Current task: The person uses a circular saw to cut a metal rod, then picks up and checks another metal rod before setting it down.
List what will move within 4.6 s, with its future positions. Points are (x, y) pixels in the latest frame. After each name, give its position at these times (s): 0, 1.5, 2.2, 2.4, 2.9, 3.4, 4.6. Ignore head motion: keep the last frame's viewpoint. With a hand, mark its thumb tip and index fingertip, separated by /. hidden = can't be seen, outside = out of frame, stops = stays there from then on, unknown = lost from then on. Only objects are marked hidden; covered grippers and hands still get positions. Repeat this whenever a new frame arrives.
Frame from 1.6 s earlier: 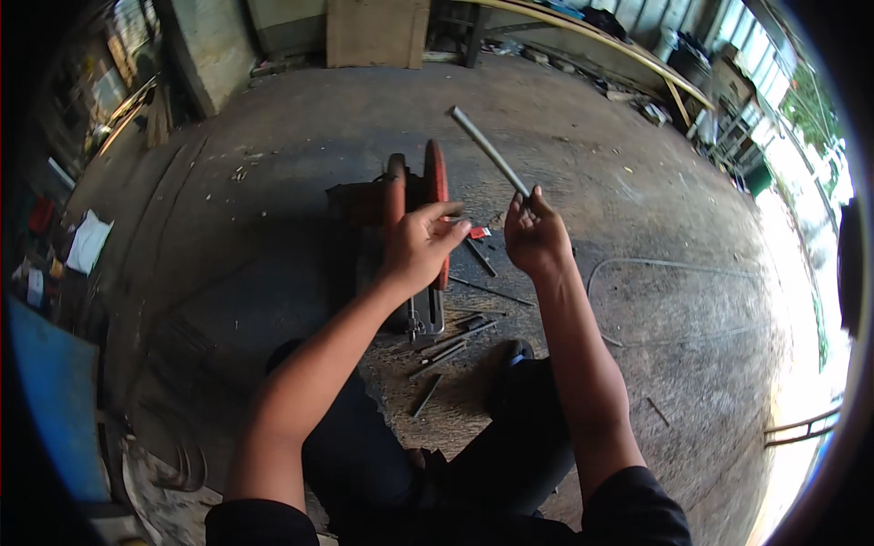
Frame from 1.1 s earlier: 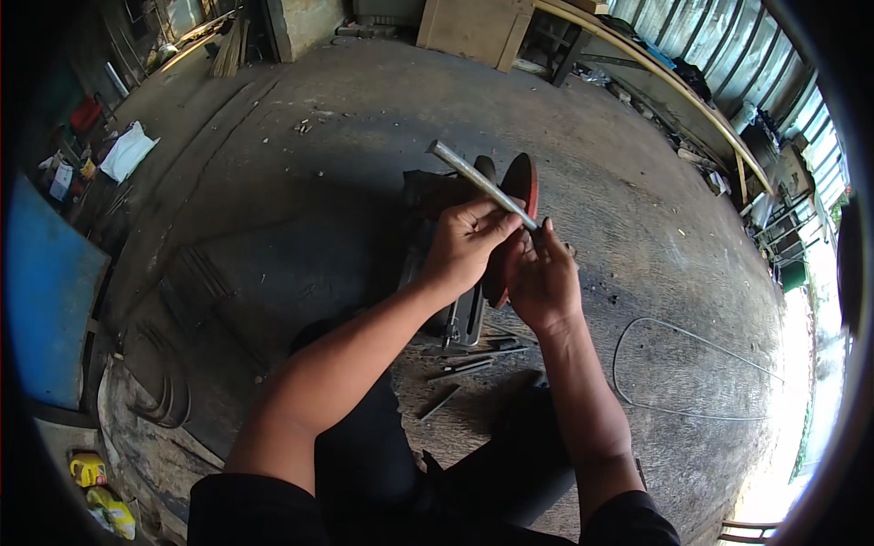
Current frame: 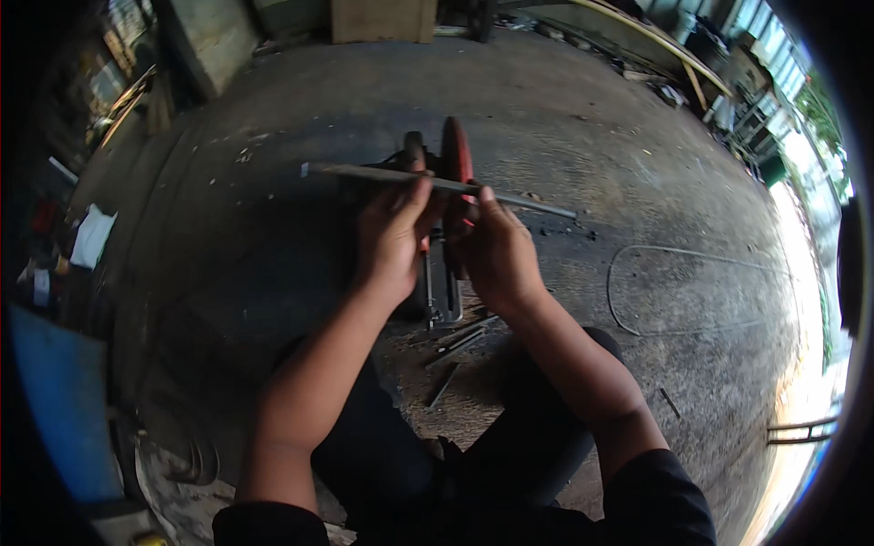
straight silver metal rod: (444, 186) (472, 309) (464, 307) (463, 305) (462, 305) (459, 305) (466, 308)
left hand: (423, 183)/(430, 175) (414, 193)/(401, 189) (405, 193)/(395, 188) stops
right hand: (485, 192)/(462, 196) (474, 299)/(464, 310) (464, 297)/(454, 309) (461, 297)/(453, 309) (459, 297)/(452, 310) (455, 298)/(447, 309) (457, 295)/(457, 299)

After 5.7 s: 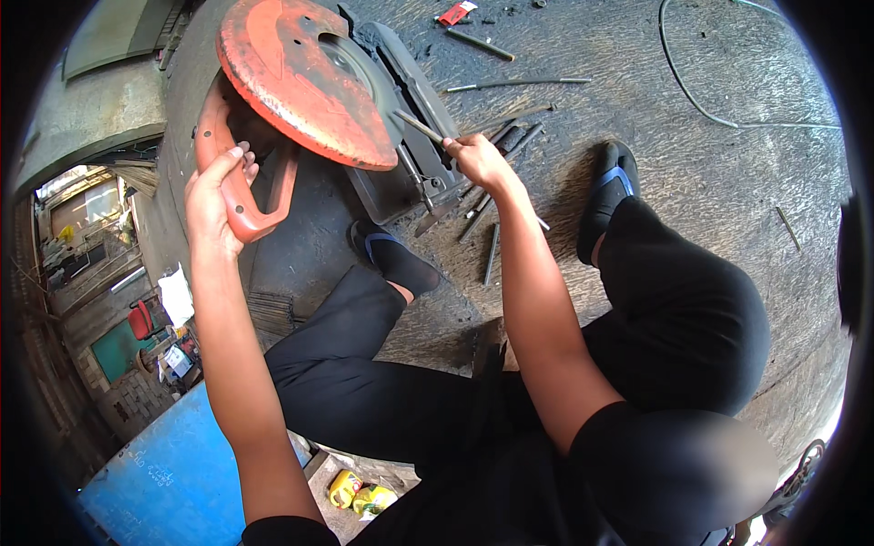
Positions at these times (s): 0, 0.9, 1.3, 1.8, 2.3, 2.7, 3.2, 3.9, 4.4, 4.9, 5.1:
straight silver metal rod: (470, 161) (453, 163) (452, 164) (453, 166) (452, 165) (450, 166) (449, 167) (453, 159) (460, 168) (450, 166) (449, 166)
right hand: (444, 141)/(450, 158) (433, 150)/(442, 164) stops

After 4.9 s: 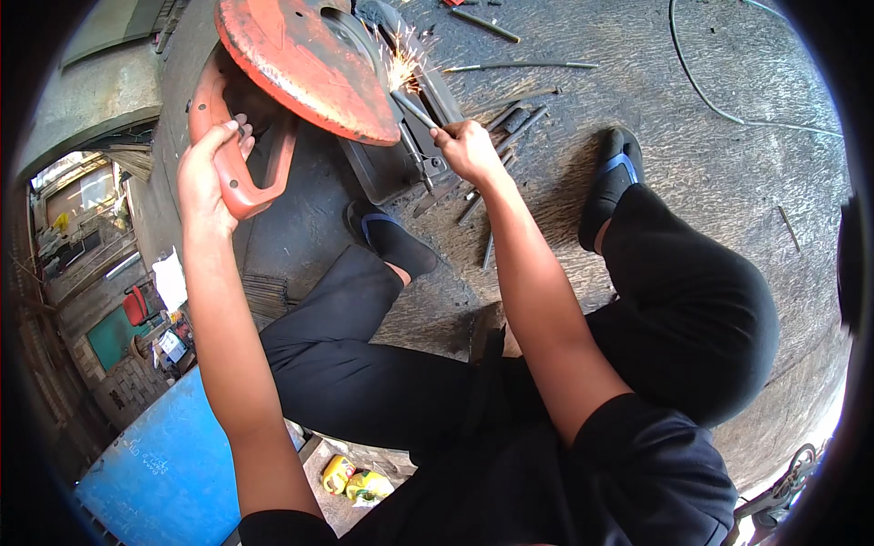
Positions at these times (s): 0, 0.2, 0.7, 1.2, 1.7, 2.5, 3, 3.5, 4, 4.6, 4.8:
straight silver metal rod: (452, 145) (451, 145) (459, 139) (455, 145) (445, 150) (451, 152) (446, 148) (443, 150) (444, 150) (449, 163) (449, 160)
right hand: (433, 131)/(440, 137) (433, 131)/(439, 142) (442, 125)/(443, 148) (439, 129)/(439, 152) (426, 136)/(429, 153) (441, 138)/(436, 157) (431, 138)/(430, 152) (427, 140)/(433, 146) (428, 144)/(435, 144) (438, 136)/(429, 160) (436, 136)/(430, 159)

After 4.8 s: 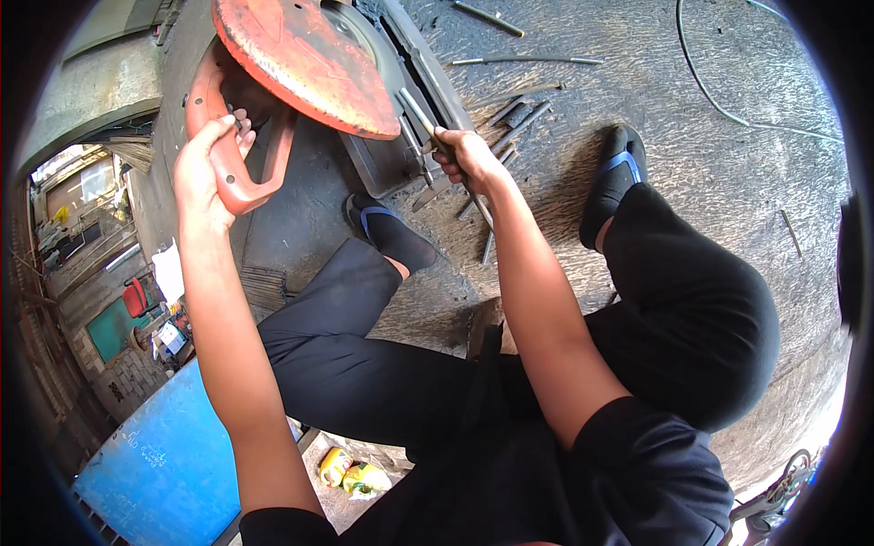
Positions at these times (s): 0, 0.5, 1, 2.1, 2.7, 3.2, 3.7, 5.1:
straight silver metal rod: (449, 154) (441, 146) (441, 145) (476, 40) (453, 70) (442, 67) (427, 68) (436, 72)
right hand: (437, 130)/(430, 152) (429, 131)/(430, 152) (428, 135)/(432, 145) (455, 47)/(471, 51) (450, 73)/(466, 72) (448, 68)/(466, 67) (447, 67)/(463, 66) (445, 71)/(462, 74)

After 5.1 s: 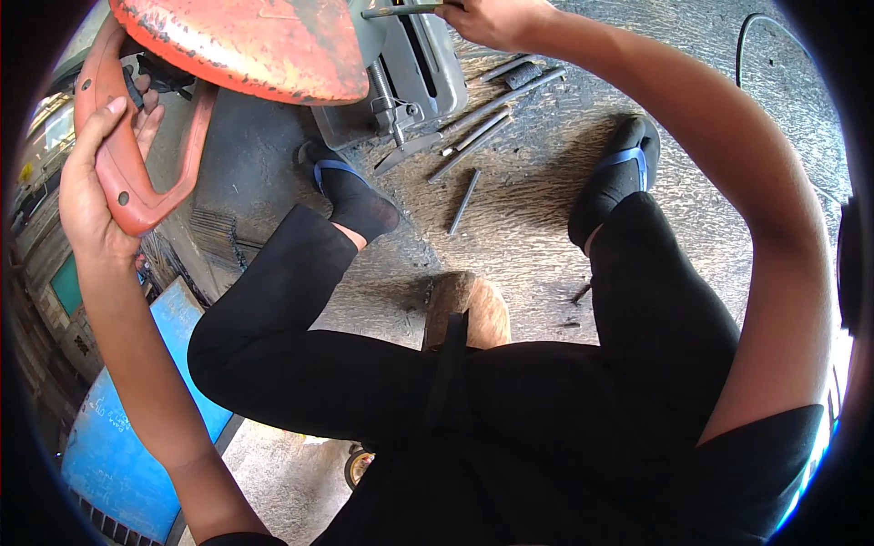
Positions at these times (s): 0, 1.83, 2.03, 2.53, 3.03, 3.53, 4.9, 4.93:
straight silver metal rod: (430, 8) (379, 9) (484, 50) (565, 70) (544, 60) (533, 59) (176, 519) (186, 503)
left hand: (119, 100)/(127, 87) (116, 103)/(128, 85) (120, 100)/(132, 79) (126, 96)/(147, 69) (125, 95)/(148, 70) (126, 96)/(147, 68) (152, 362)/(67, 376) (154, 357)/(62, 364)
right hand: (443, 9)/(465, 16) (457, 1)/outside (489, 49)/(490, 39) (554, 56)/(556, 77) (530, 43)/(529, 75) (526, 55)/(522, 67) unknown

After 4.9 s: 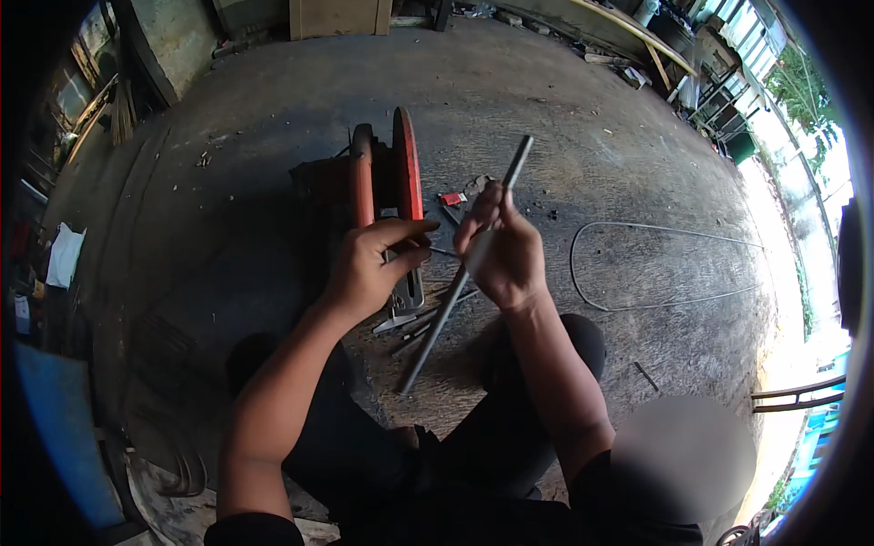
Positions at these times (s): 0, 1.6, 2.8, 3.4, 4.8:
straight silver metal rod: (468, 265) (448, 192) (434, 235) (429, 284) (416, 294)
left hand: (423, 259)/(434, 220) (382, 194)/(393, 187) (415, 231)/(420, 211) (370, 174)/(355, 163) (361, 160)/(343, 151)
right hand: (511, 196)/(498, 198) (456, 181)/(448, 171) (442, 256)/(437, 243) (432, 284)/(424, 294) (412, 287)/(410, 298)

